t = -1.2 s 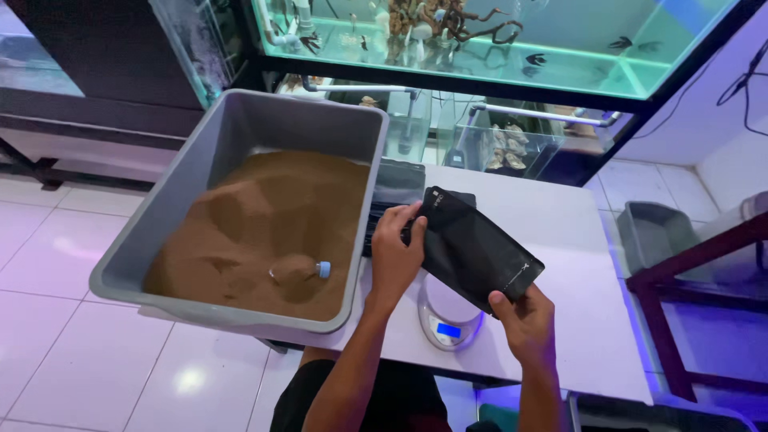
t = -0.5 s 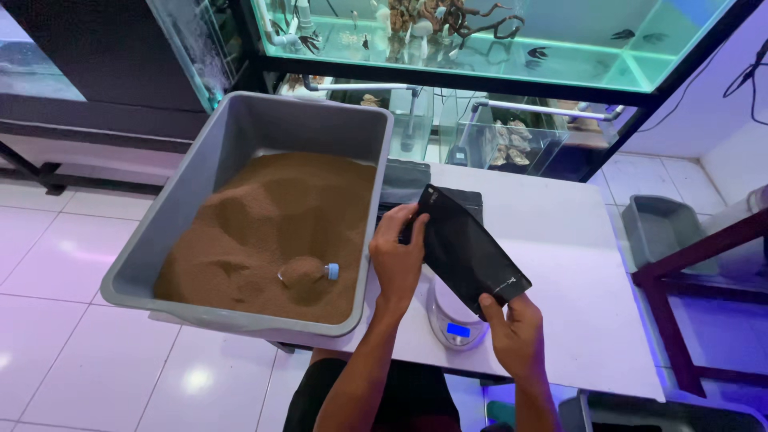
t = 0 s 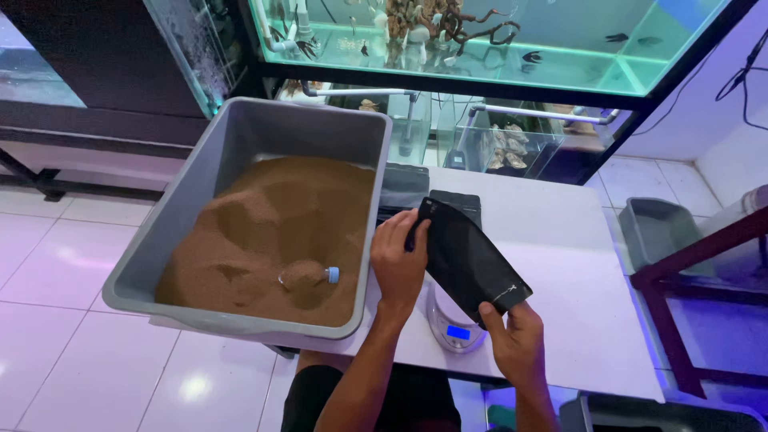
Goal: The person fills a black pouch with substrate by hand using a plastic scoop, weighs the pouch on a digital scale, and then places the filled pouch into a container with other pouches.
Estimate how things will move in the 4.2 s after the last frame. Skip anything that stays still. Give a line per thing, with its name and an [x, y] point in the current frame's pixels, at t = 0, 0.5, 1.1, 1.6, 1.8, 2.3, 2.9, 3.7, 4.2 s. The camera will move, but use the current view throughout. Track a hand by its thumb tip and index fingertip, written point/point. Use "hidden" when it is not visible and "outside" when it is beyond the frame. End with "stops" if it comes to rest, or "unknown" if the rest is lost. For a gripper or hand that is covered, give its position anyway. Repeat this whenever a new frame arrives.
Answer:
black stand-up pouch: [469, 259] [496, 255] [490, 252] [489, 244] [478, 225] [323, 241] [213, 236] [224, 239] [220, 240]
clear plastic bottle scoop with blue cap: [308, 276] [308, 276] [308, 276] [308, 276] [308, 276] [308, 276] [308, 276] [302, 264] [295, 229]
left hand: [425, 221]/[418, 214] [433, 231]/[431, 233] [423, 231]/[428, 230] [412, 232]/[411, 231] [409, 243]/[373, 211] [358, 283]/[322, 196] [251, 245]/[178, 204] [254, 256]/[202, 211] [253, 260]/[196, 208]
right hand: [486, 305]/[487, 292] [533, 290]/[531, 279] [525, 314]/[522, 275] [546, 270]/[545, 287] [534, 257]/[525, 262] [338, 259]/[357, 253] [336, 271]/[338, 267] [299, 266]/[301, 255] [307, 209]/[296, 205]

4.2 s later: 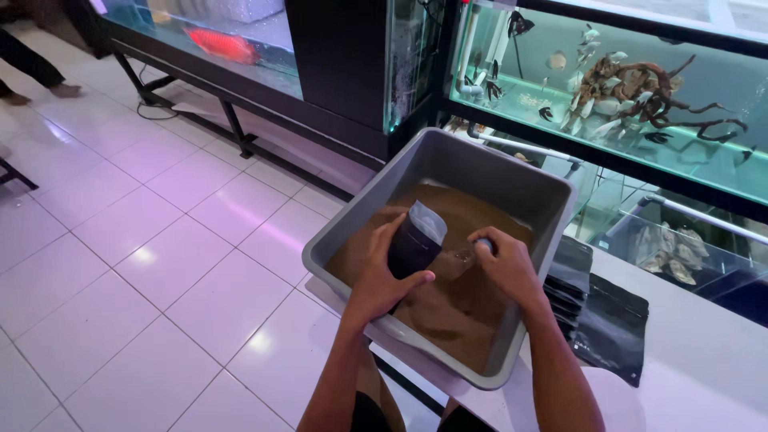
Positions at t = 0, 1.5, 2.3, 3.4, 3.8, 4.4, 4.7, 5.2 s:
black stand-up pouch: [413, 250] [425, 251] [440, 275] [447, 283] stops
clear plastic bottle scoop with blue cap: [460, 260] [465, 265] [454, 317] stops
left hand: [437, 279]/[403, 216] [443, 287]/[410, 216] [453, 317]/[420, 215] [373, 234]/[392, 207] [370, 233]/[394, 210] [374, 238]/[396, 212] [389, 242]/[399, 215] [431, 279]/[419, 229]
right hand: [479, 248]/[468, 240] [472, 268]/[469, 244] [443, 304]/[457, 228] [503, 264]/[508, 212] [518, 263]/[517, 212] [519, 265]/[516, 213] [502, 263]/[507, 215] [463, 284]/[486, 222]

